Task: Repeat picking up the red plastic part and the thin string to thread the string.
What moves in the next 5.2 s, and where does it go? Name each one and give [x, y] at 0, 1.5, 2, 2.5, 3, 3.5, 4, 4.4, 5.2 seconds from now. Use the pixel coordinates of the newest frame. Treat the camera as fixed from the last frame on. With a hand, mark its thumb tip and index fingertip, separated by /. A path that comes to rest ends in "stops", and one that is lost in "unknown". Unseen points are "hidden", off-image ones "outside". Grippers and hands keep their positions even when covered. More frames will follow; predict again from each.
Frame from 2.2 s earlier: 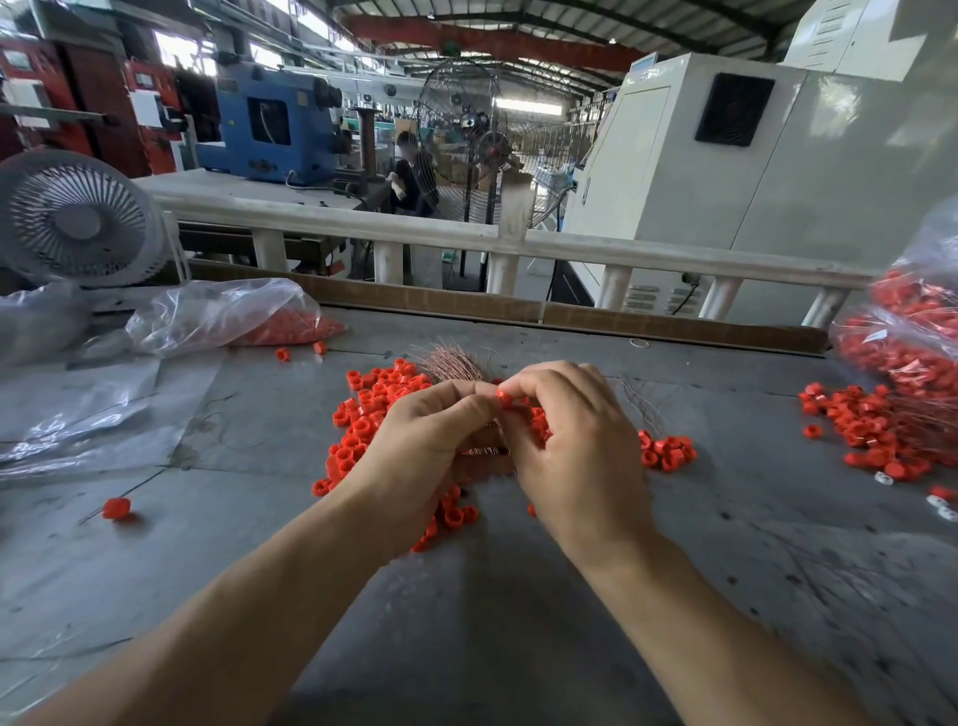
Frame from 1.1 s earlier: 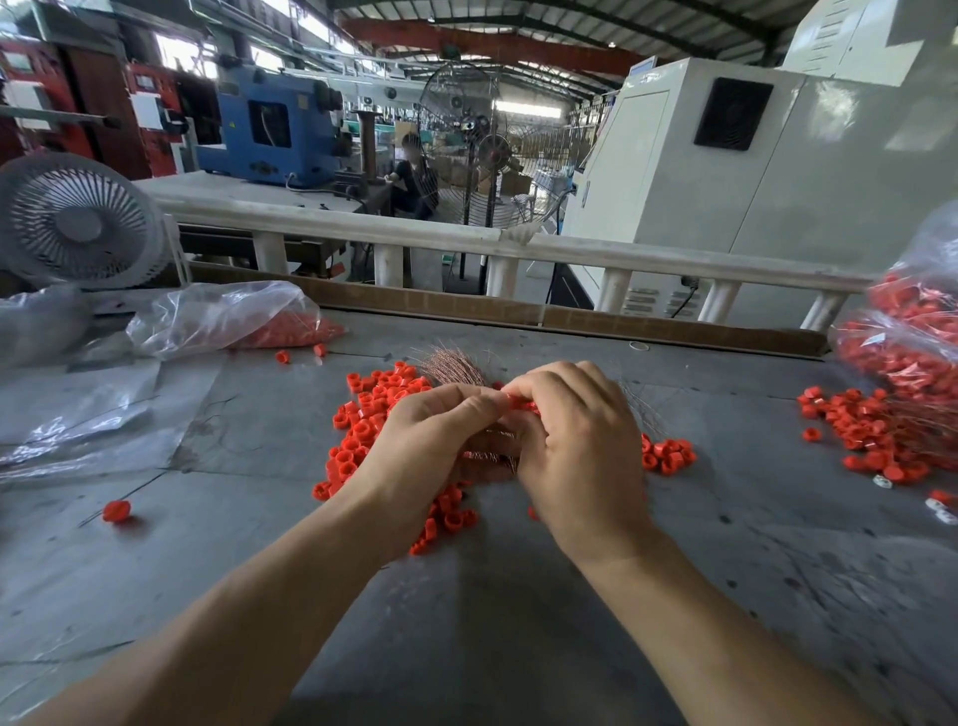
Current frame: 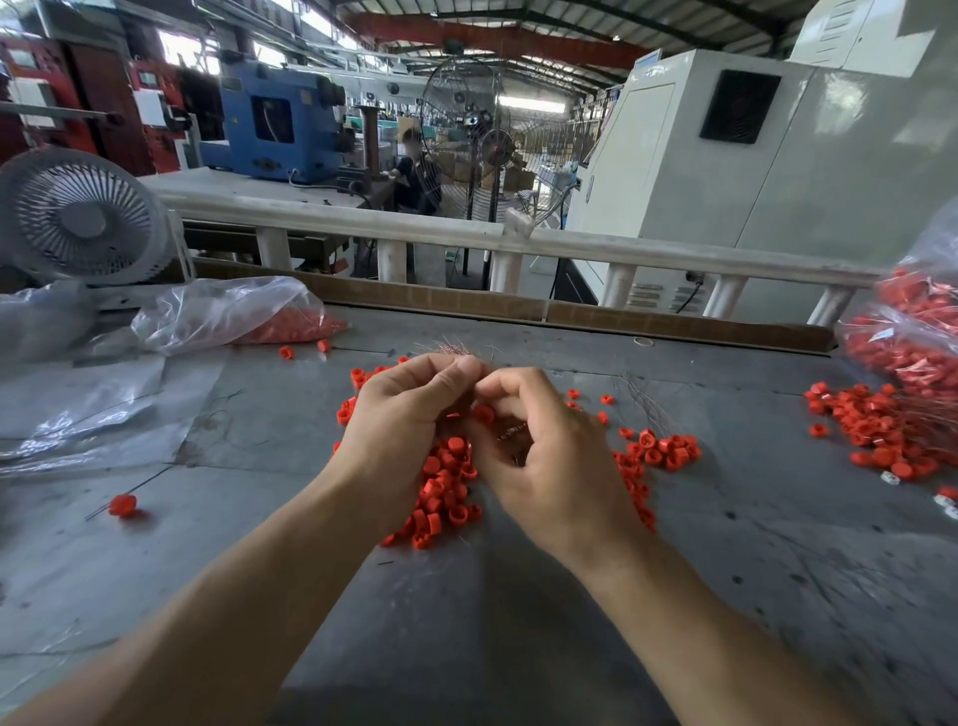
thin wire string: [455, 353] [595, 355] [645, 404] hidden hidden hidden hidden hidden hidden
red plastic cap: hidden hidden hidden hidden hidden hidden hidden [445, 414] [499, 369]
thin wire string: hidden hidden hidden hidden hidden [543, 371] [574, 376] [557, 381] [518, 380]
left hand: [475, 365]/[484, 378] [446, 369]/[457, 378] [455, 408]/[460, 417] [468, 426]/[461, 430] [450, 429]/[457, 432] [440, 418]/[453, 417] [470, 428]/[468, 424] [477, 411]/[463, 407] [487, 387]/[504, 354]
right hand: [470, 422]/[479, 387] [632, 386]/[633, 392] [669, 424]/[672, 430] [516, 457]/[536, 448] [521, 464]/[494, 462] [573, 354]/[569, 350] [589, 382]/[580, 362] [568, 388]/[556, 378] [532, 387]/[525, 384]

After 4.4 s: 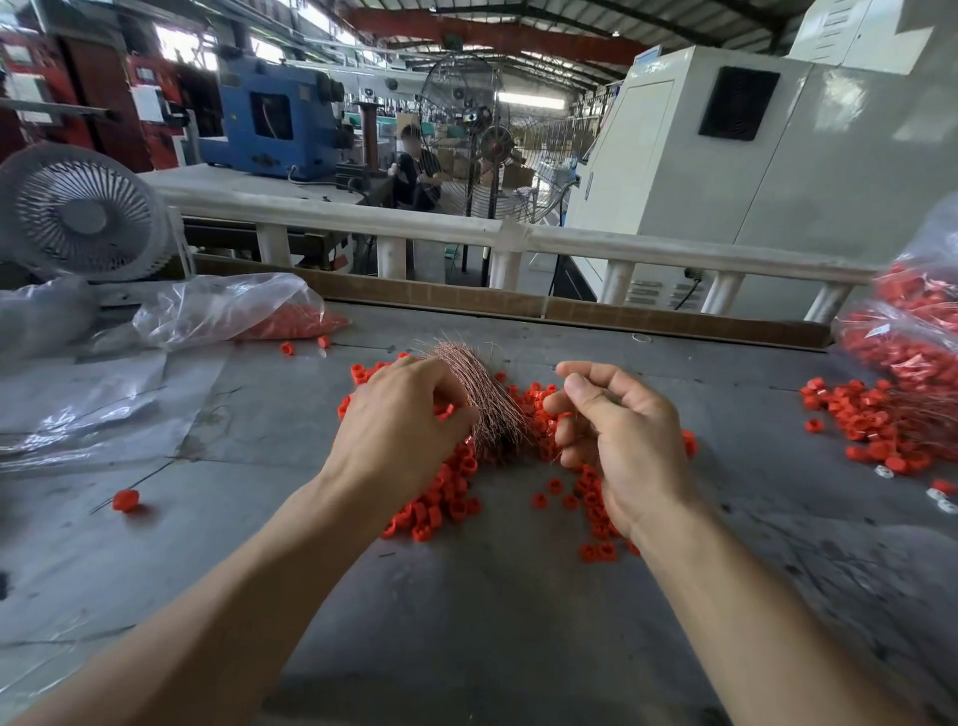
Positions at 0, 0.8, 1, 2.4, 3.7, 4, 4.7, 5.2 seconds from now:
red plastic cap: [445, 409] [498, 364] [502, 367] [500, 370] [513, 382] [512, 382] [509, 378] [507, 370]
thin wire string: [555, 376] [517, 375] [517, 376] [515, 379] [525, 390] [524, 390] [524, 383] [523, 382]
left hand: [476, 406]/[463, 402] [487, 381]/[504, 349] [490, 383]/[507, 351] [506, 392]/[505, 361] [490, 385]/[508, 374] [494, 383]/[509, 373] [491, 388]/[510, 373] [492, 380]/[509, 371]
right hand: [567, 383]/[555, 373] [531, 381]/[524, 379] [527, 382]/[519, 381] [525, 384]/[520, 389] [530, 390]/[527, 401] [528, 391]/[525, 402] [532, 384]/[521, 394] [525, 403]/[512, 370]

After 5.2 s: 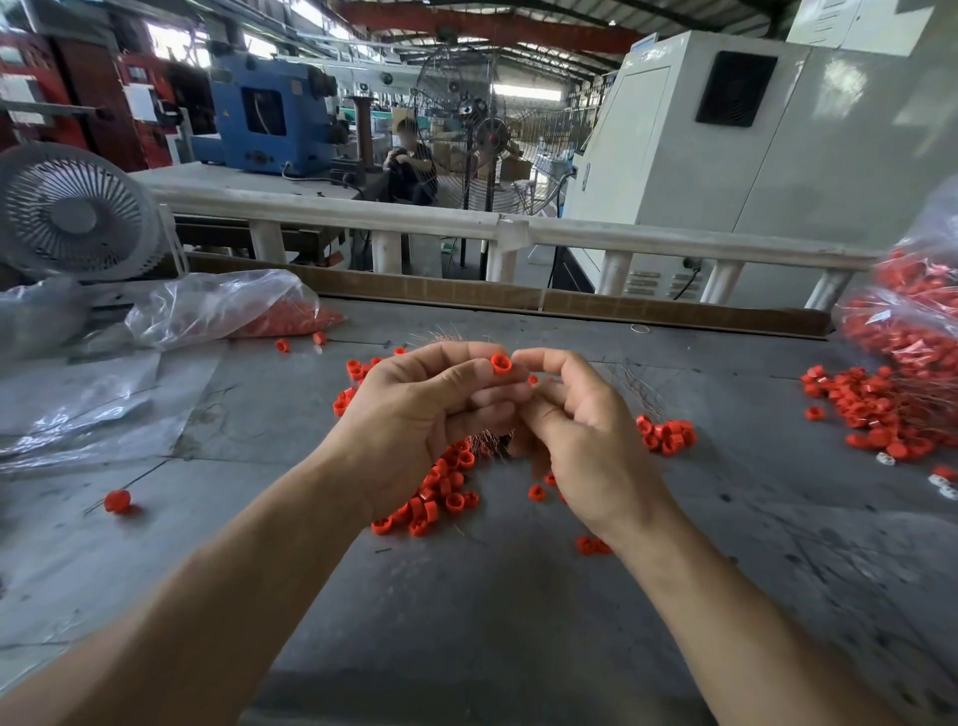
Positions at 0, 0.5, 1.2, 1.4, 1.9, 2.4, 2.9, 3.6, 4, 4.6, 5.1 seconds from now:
red plastic cap: [501, 362] [497, 368] [502, 373] [511, 382] [513, 387] [512, 387] [511, 391] [513, 386] [516, 383] [506, 376] [512, 374]
small red plastic insert: hidden hidden [540, 405] [534, 381] [520, 387] [517, 387] hidden hidden hidden hidden hidden
left hand: [486, 372]/[504, 363] [487, 370]/[498, 364] [493, 374]/[502, 367] [502, 384]/[510, 377] [505, 387]/[513, 379] [508, 388]/[515, 380] [503, 390]/[522, 380] [498, 388]/[518, 385] [500, 383]/[524, 392] [496, 372]/[512, 377] [488, 373]/[506, 373]
right hand: [521, 396]/[507, 363] [549, 463]/[554, 466] [533, 408]/[552, 405] [525, 388]/[538, 379] [521, 391]/[521, 384] [520, 399]/[517, 389] [521, 401]/[516, 391] [517, 394]/[523, 388] [528, 389]/[530, 389] [496, 381]/[505, 368] [505, 384]/[514, 371]

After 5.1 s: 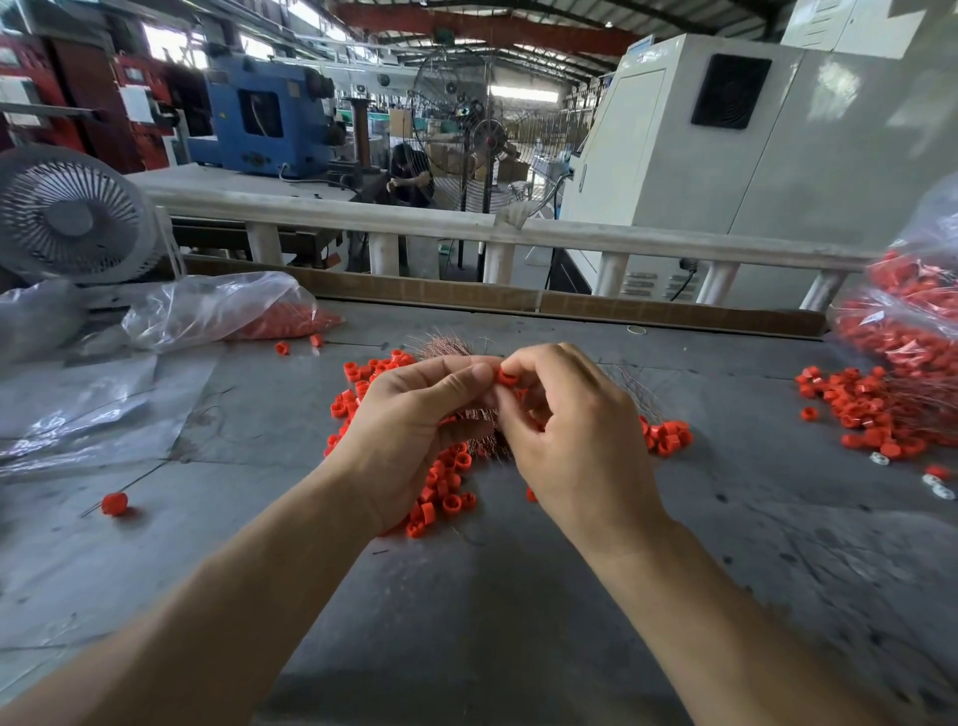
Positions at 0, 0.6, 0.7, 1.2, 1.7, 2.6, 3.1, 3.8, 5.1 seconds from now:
red plastic cap: [507, 376] [654, 404] [660, 409] hidden hidden hidden hidden hidden hidden
red plastic cap: hidden hidden hidden hidden hidden hidden hidden [453, 406] [498, 366]
thin wire string: hidden hidden hidden hidden hidden [608, 334] [647, 324] [599, 356] [513, 375]
left hand: [484, 375]/[502, 374] [451, 389]/[469, 394] [448, 399]/[463, 403] [463, 427]/[454, 407] [450, 419]/[446, 406] [448, 431]/[441, 422] [432, 446]/[437, 432] [444, 411]/[456, 405] [500, 391]/[497, 362]
right hand: [501, 385]/[510, 373] [654, 411]/[646, 397] [660, 417]/[653, 403] [640, 418]/[649, 402] [517, 444]/[533, 430] [629, 325]/[623, 338] [672, 318]/[661, 327] [607, 355]/[605, 352] [520, 374]/[510, 390]

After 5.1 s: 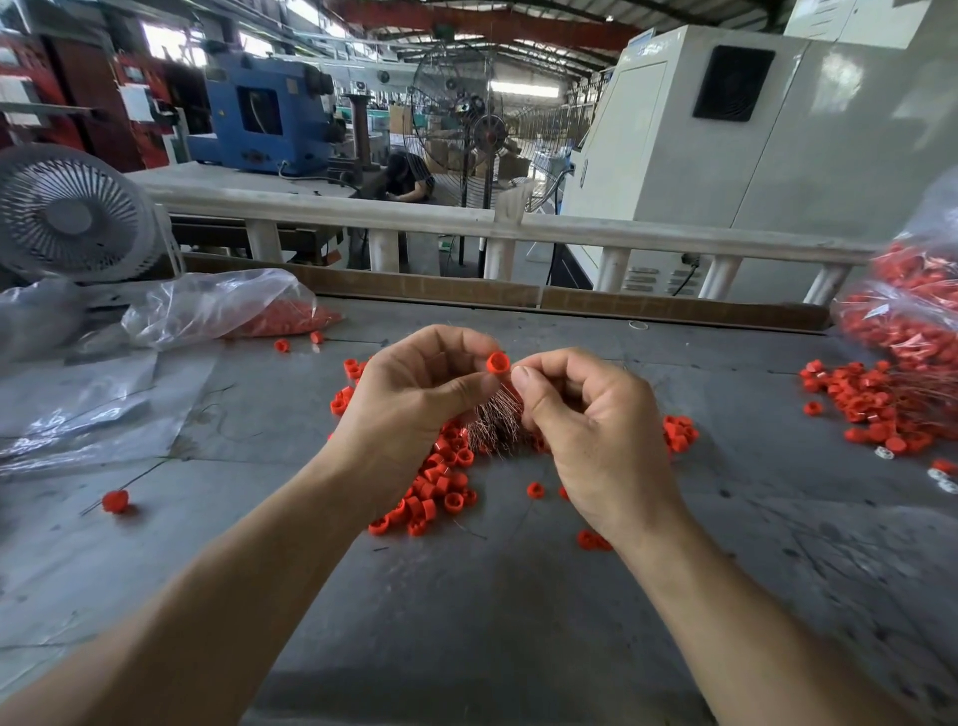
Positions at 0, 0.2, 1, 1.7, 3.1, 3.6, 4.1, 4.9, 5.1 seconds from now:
red plastic cap: [497, 362] [500, 365] [504, 373] [495, 378] [490, 375] [498, 379] [502, 383] [495, 367] [493, 368]
small red plastic insert: [534, 489] [534, 489] [534, 489] [534, 489] hidden [532, 378] [507, 381] hidden hidden
left hand: [499, 387]/[496, 358] [499, 387]/[497, 362] [484, 380]/[495, 363] [479, 388]/[500, 364] [481, 386]/[494, 373] [489, 391]/[498, 376] [496, 393]/[507, 379] [487, 375]/[502, 374] [487, 373]/[506, 373]
right hand: [519, 370]/[509, 386] [520, 371]/[511, 389] [523, 378]/[514, 390] [525, 383]/[508, 393] [522, 460]/[541, 466] [530, 391]/[536, 377] [514, 393]/[508, 382] [496, 378]/[506, 359] [498, 376]/[503, 363]

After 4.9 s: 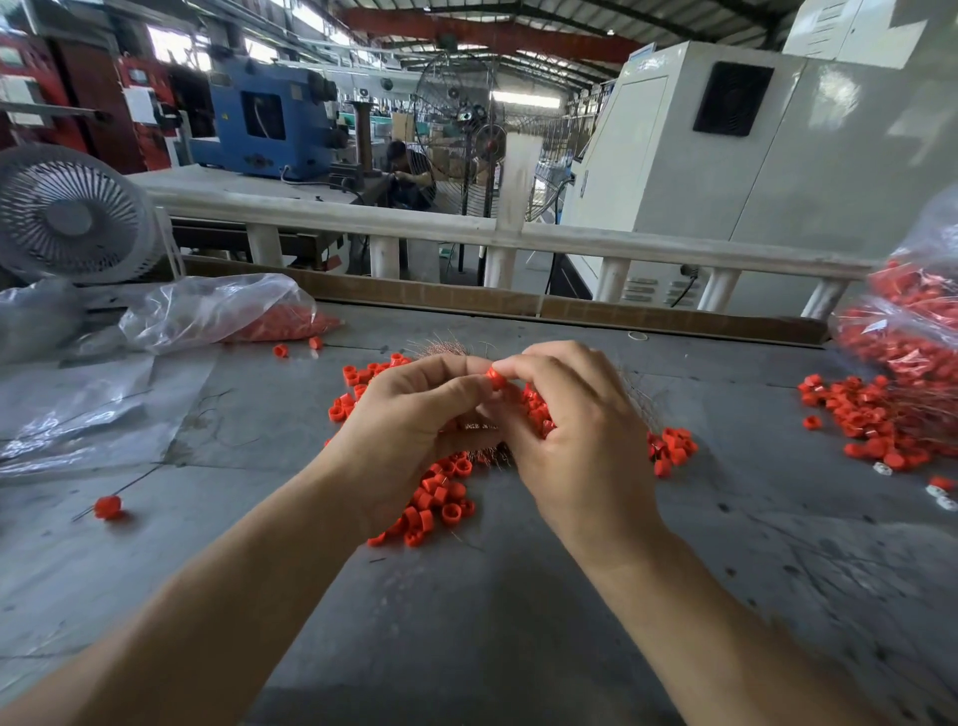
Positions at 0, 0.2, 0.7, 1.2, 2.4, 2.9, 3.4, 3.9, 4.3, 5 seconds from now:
red plastic cap: [495, 377] [494, 379] [493, 383] [501, 382] [493, 376] [496, 391] [503, 397] hidden hidden hidden
thin wire string: hidden hidden hidden hidden hidden [451, 351] [437, 320] [639, 400] hidden hidden
left hand: [487, 385]/[502, 384] [488, 384]/[507, 384] [482, 380]/[507, 388] [487, 384]/[504, 394] [480, 375]/[497, 373] [473, 376]/[488, 385] [471, 370]/[475, 378] [457, 386]/[468, 402] [453, 391]/[458, 411] [468, 416]/[473, 416]
right hand: [496, 389]/[507, 369] [499, 387]/[504, 373] [497, 387]/[501, 376] [511, 383]/[514, 380] [496, 383]/[495, 363] [492, 398]/[491, 377] [502, 403]/[500, 387] [670, 438]/[661, 424] [646, 430]/[639, 437] [527, 427]/[537, 427]

